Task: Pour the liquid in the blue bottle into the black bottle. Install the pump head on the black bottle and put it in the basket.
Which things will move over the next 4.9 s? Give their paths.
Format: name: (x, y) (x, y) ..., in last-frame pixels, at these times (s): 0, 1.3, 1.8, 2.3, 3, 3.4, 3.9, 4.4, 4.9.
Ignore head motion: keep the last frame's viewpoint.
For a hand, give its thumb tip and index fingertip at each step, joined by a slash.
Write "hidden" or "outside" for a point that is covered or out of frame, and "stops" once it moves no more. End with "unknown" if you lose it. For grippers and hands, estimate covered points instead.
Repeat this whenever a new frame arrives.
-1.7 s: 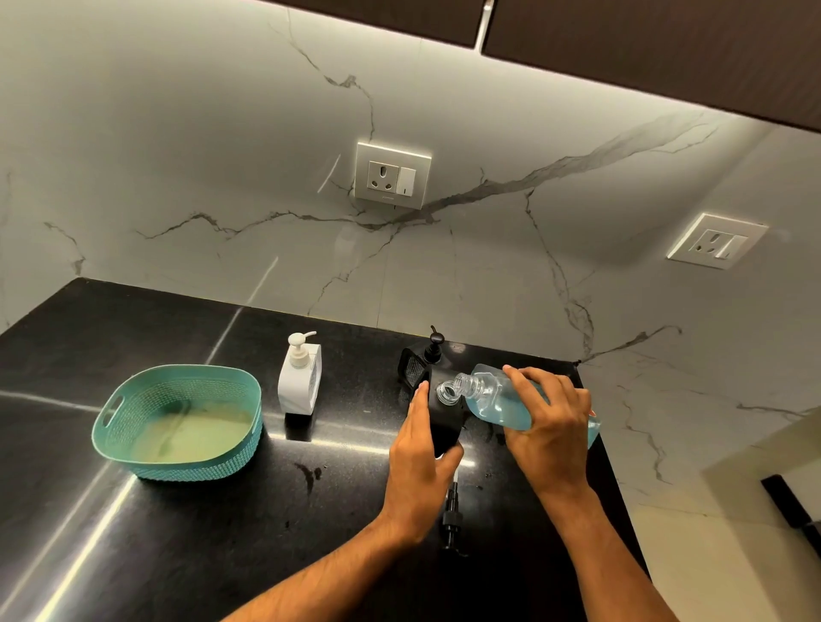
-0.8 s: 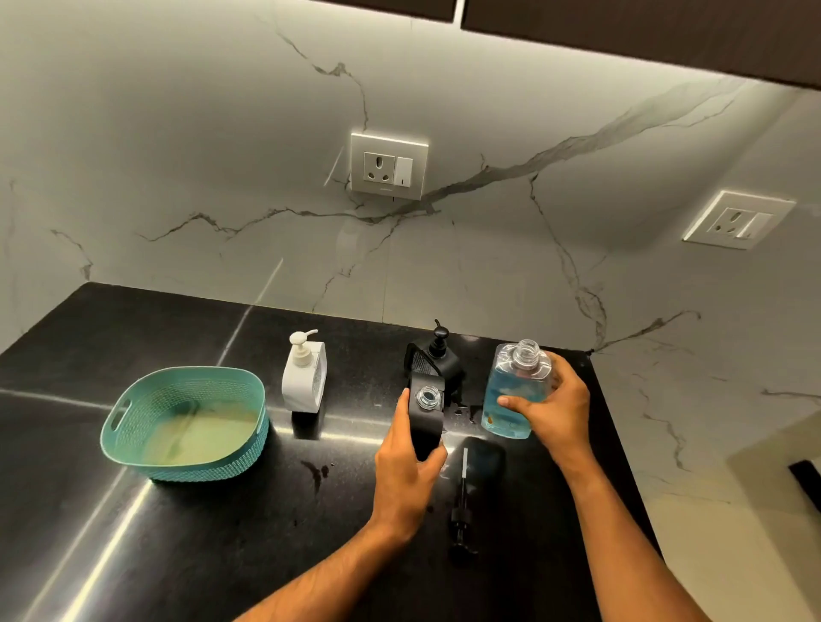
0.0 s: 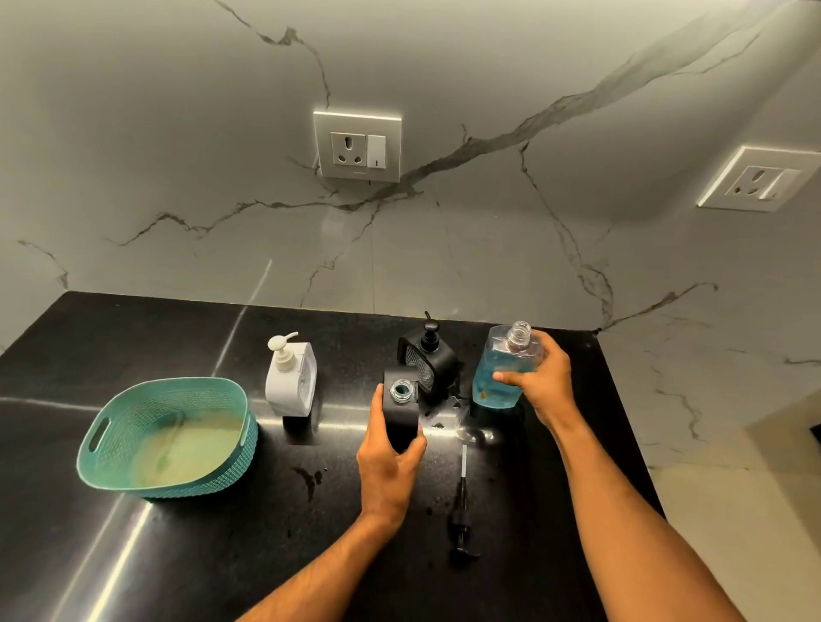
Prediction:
black dispenser bottle: (402, 408) (398, 422) (395, 439) (393, 434) (405, 432) (408, 432) (411, 430) stops
black pump head: (460, 521) (460, 521) (459, 500) (480, 438) (429, 398) (413, 399) stops
left hand: (424, 435)/(381, 386) (419, 450)/(377, 400) (416, 466)/(375, 413) (413, 464)/(377, 412) (423, 461)/(385, 404) (429, 457)/(391, 402) (430, 458)/(394, 401) stops
right hand: (494, 381)/(517, 340) (519, 410)/(525, 416) (444, 519)/(471, 485) (473, 449)/(486, 434) (429, 412)/(421, 376) (408, 418)/(412, 381) (410, 432)/(424, 377) (415, 426)/(424, 376) (411, 423)/(432, 360)

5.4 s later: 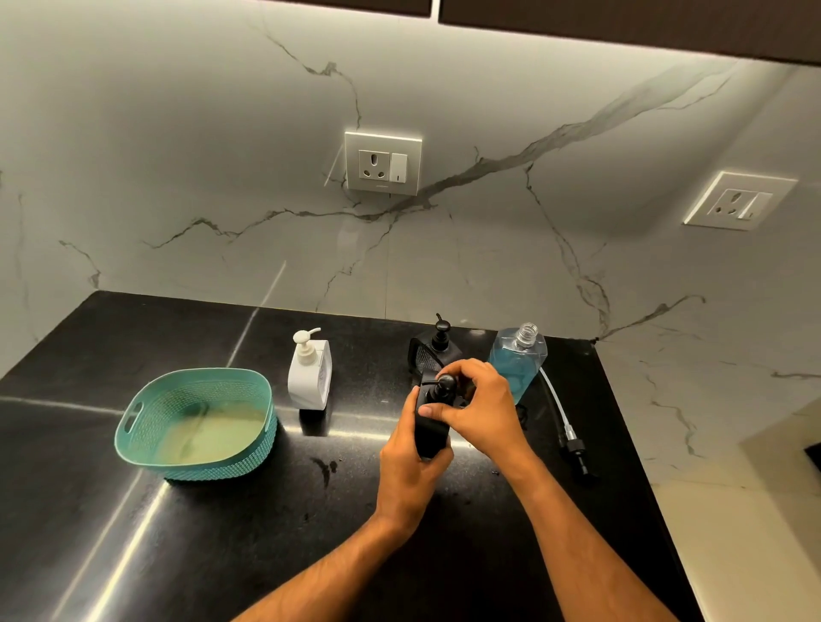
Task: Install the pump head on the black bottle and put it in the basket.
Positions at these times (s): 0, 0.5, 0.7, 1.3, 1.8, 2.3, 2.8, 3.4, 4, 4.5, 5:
black dispenser bottle: (431, 421) (428, 416) (425, 409) (430, 410) (433, 406) (426, 407) (348, 378) (186, 385) (178, 399) stops
black pump head: (443, 387) (437, 380) (435, 375) (442, 374) (445, 373) (439, 373) (346, 343) (174, 345) (155, 382) (152, 390) (152, 389)
left hand: (449, 446)/(415, 388) (446, 440)/(411, 382) (442, 436)/(412, 379) (448, 434)/(420, 374) (455, 431)/(420, 376) (448, 429)/(407, 378) (368, 401)/(314, 349) (204, 409)/(145, 367) (182, 437)/(156, 398) (157, 446)/(146, 400) (170, 446)/(145, 393)
right hand: (422, 408)/(437, 375) (417, 403)/(436, 372) (427, 404)/(425, 362) (433, 396)/(431, 360) (430, 393)/(440, 362) (423, 392)/(435, 364) (322, 385)/(337, 329) (169, 417)/(174, 342) (153, 436)/(173, 372) (156, 440)/(170, 385) (161, 439)/(171, 384)

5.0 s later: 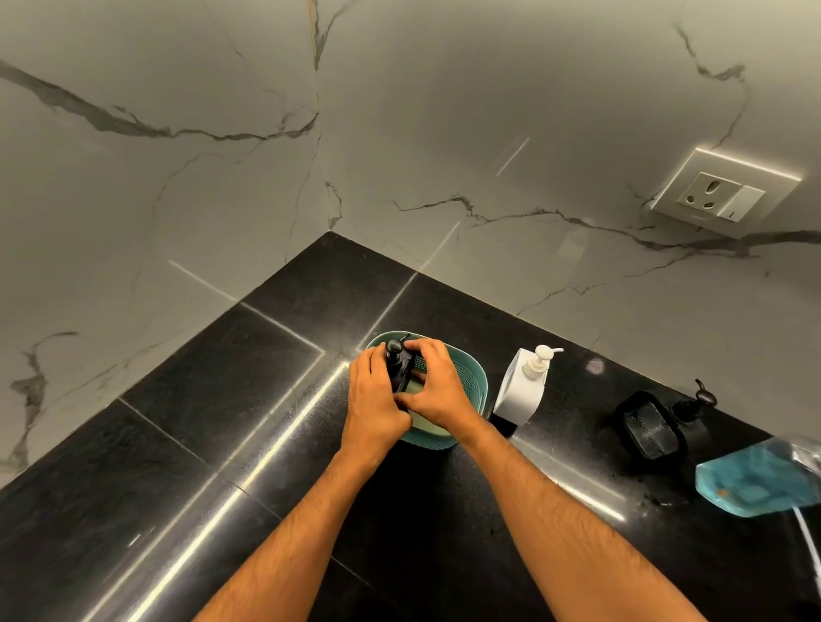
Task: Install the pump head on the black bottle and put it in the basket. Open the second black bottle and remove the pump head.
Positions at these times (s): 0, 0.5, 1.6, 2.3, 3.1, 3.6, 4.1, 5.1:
black dispenser bottle: (658, 428) (658, 428) (658, 428) (671, 429) (689, 464) (645, 486) (648, 502) (660, 521)
black pump head: (695, 404) (695, 404) (695, 404) (694, 404) (724, 440) (707, 470) (728, 491) (743, 530)
left hand: (398, 410)/(388, 352) (400, 406)/(387, 344) (653, 463)/(638, 394) (672, 463)/(643, 385) (708, 503)/(659, 412) (686, 540)/(638, 435) (685, 560)/(648, 441) (690, 595)/(674, 472)
right hand: (391, 398)/(406, 350) (387, 396)/(406, 347) (664, 444)/(690, 419) (671, 448)/(709, 423) (700, 471)/(736, 451) (672, 483)/(680, 449) (671, 486)/(724, 432) (683, 514)/(746, 444)

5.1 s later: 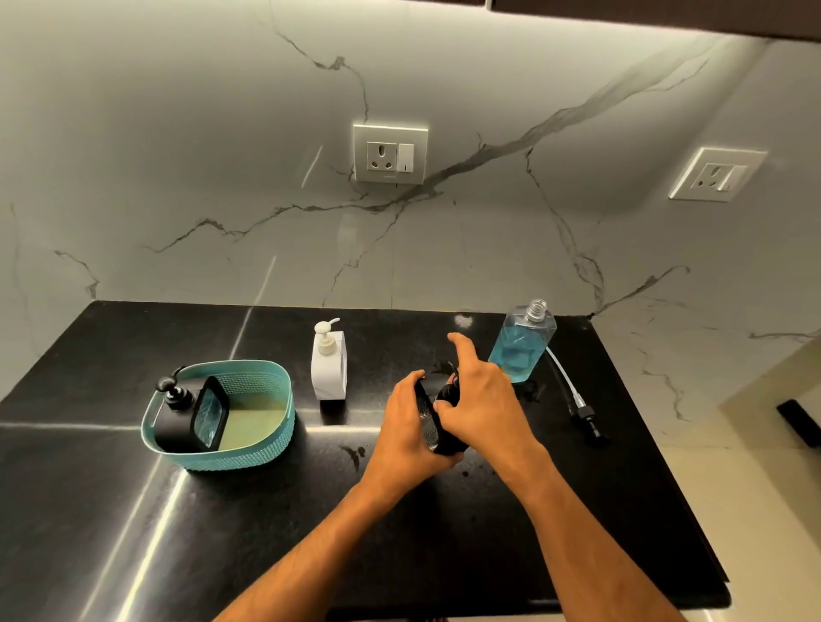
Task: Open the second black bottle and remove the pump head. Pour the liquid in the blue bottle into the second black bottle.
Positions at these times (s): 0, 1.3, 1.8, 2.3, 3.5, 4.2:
black dispenser bottle: (437, 414) (424, 416) (426, 416) (429, 408) (444, 375) (439, 378)
black pump head: (450, 389) (471, 447) (467, 443) (463, 437) (459, 464) (459, 464)
left hand: (468, 455)/(430, 372) (448, 455)/(407, 376) (444, 456)/(413, 375) (447, 447)/(418, 366) (463, 408)/(433, 335) (459, 415)/(426, 339)
right hand: (437, 400)/(452, 329) (461, 467)/(473, 452) (456, 453)/(474, 436) (457, 436)/(480, 422) (511, 358)/(530, 325) (503, 355)/(529, 334)

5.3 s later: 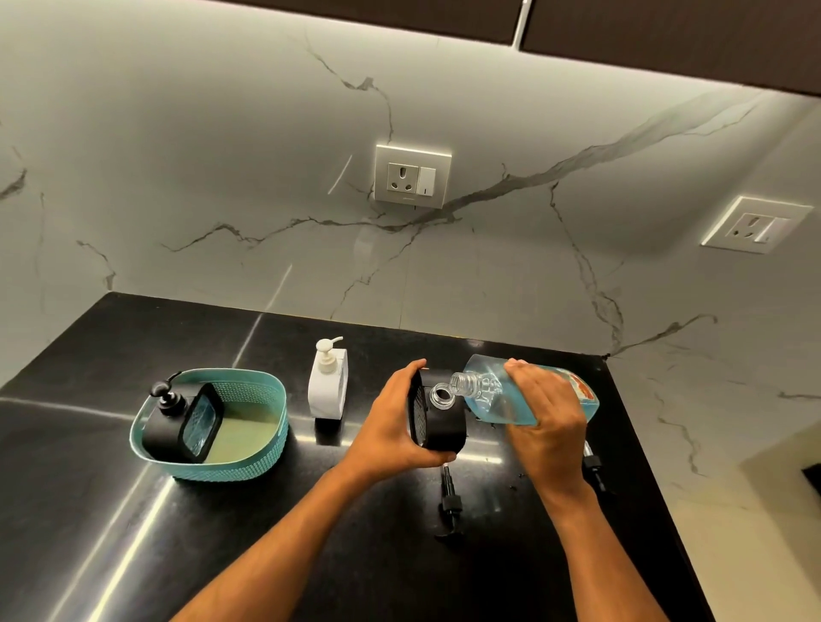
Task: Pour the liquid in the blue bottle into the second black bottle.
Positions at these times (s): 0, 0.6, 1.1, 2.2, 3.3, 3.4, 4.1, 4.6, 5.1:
clear bottle of blue liquid: (526, 394) (533, 391) (539, 390) (548, 396) stops
left hand: (456, 453)/(428, 362) (460, 455)/(434, 363) (462, 459)/(437, 364) (469, 465)/(443, 369) stops
right hand: (496, 408)/(515, 364) (500, 409)/(514, 363) (501, 409)/(517, 363) (510, 414)/(524, 368) stops

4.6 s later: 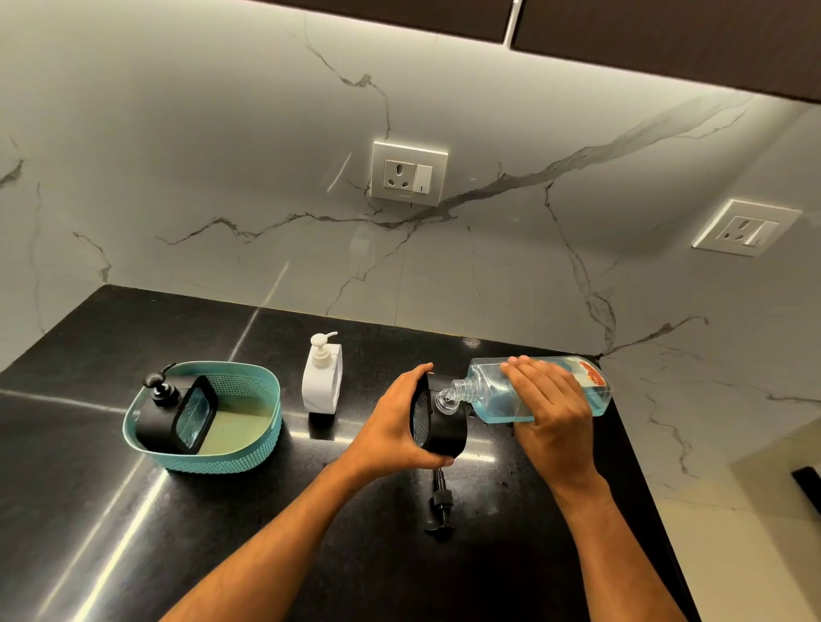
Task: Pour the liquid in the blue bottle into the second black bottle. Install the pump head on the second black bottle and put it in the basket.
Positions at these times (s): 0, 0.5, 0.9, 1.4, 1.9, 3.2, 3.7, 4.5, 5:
clear bottle of blue liquid: (535, 390) (536, 390) (537, 389) (540, 390) (543, 390) (523, 389) (510, 366) stops
black dispenser bottle: (439, 417) (440, 417) (441, 417) (443, 418) (446, 418) (454, 411) (451, 399) (452, 389) (447, 399)
left hand: (454, 459)/(435, 366) (456, 461)/(435, 367) (457, 459)/(435, 367) (459, 460)/(438, 366) (462, 460)/(441, 367) (477, 452)/(444, 366) (472, 438)/(441, 358) (471, 424)/(443, 349) (466, 440)/(439, 358)
right hand: (503, 406)/(511, 363) (504, 408)/(512, 364) (506, 406)/(513, 365) (509, 409)/(516, 364) (510, 409)/(519, 365) (509, 397)/(535, 357) (502, 374)/(522, 340) (498, 374)/(516, 337) (530, 375)/(549, 371)

